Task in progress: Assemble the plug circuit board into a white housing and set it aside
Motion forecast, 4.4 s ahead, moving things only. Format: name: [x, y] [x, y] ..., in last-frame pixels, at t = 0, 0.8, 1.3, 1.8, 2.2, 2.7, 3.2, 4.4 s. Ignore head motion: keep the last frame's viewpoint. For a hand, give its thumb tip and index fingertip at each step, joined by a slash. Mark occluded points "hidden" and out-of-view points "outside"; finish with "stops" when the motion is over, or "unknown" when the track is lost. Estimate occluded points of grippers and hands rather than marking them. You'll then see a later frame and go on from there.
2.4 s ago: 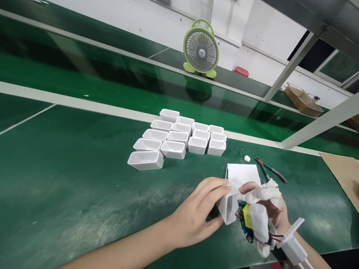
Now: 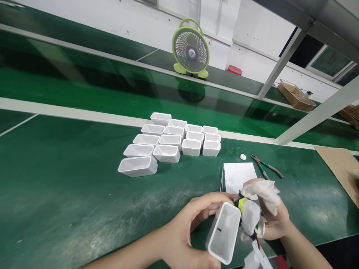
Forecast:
white plastic housing: [223, 232] [223, 231] [224, 222] [223, 208] stops
circuit board with wired white plug: [251, 227] [251, 232] [255, 227] [262, 212] [258, 220] [257, 222] [255, 221] [253, 220]
left hand: outside/[234, 209] outside/[234, 204] outside/[233, 198] [226, 221]/[230, 188] [223, 218]/[231, 190] [226, 223]/[232, 191] [226, 222]/[231, 191] [226, 219]/[232, 189]
right hand: [241, 236]/[248, 194] [242, 242]/[243, 204] [247, 234]/[248, 195] [254, 233]/[251, 188] [248, 236]/[248, 193] [242, 244]/[244, 197] [241, 238]/[243, 196] [243, 231]/[244, 191]

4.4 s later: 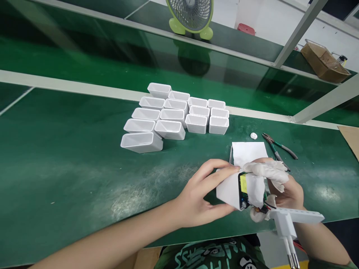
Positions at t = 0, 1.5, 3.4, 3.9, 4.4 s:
white plastic housing: [231, 191] [238, 195] [199, 171] [207, 173] [205, 171]
circuit board with wired white plug: [266, 203] [243, 226] [205, 167] [212, 170] [210, 168]
left hand: [235, 198]/[243, 171] [236, 215]/[254, 181] [208, 187]/[210, 155] [160, 165]/[183, 143] [165, 161]/[184, 145]
right hand: [253, 211]/[257, 173] [254, 214]/[246, 170] [219, 179]/[200, 170] [223, 182]/[203, 174] [223, 183]/[205, 176]

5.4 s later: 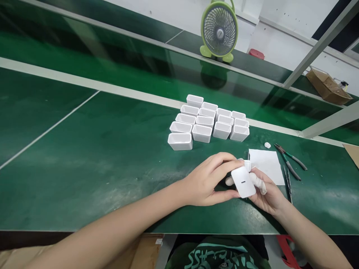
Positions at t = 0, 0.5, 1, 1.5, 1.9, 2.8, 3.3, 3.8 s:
white plastic housing: [243, 182] [256, 176] [261, 179] [258, 182] [259, 178] [278, 122] [275, 110] [275, 110]
circuit board with wired white plug: [247, 165] [254, 176] [257, 176] [253, 180] [254, 170] [287, 112] [282, 100] [282, 100]
left hand: [241, 199]/[247, 165] [242, 200]/[243, 168] [232, 205]/[232, 175] [231, 210]/[231, 179] [228, 186]/[225, 168] [226, 163]/[228, 152] stops
right hand: [249, 176]/[237, 167] [247, 186]/[252, 169] [249, 193]/[260, 182] [249, 196]/[251, 190] [244, 194]/[262, 183] [272, 129]/[283, 117] [274, 141]/[271, 131] [274, 149]/[268, 143]

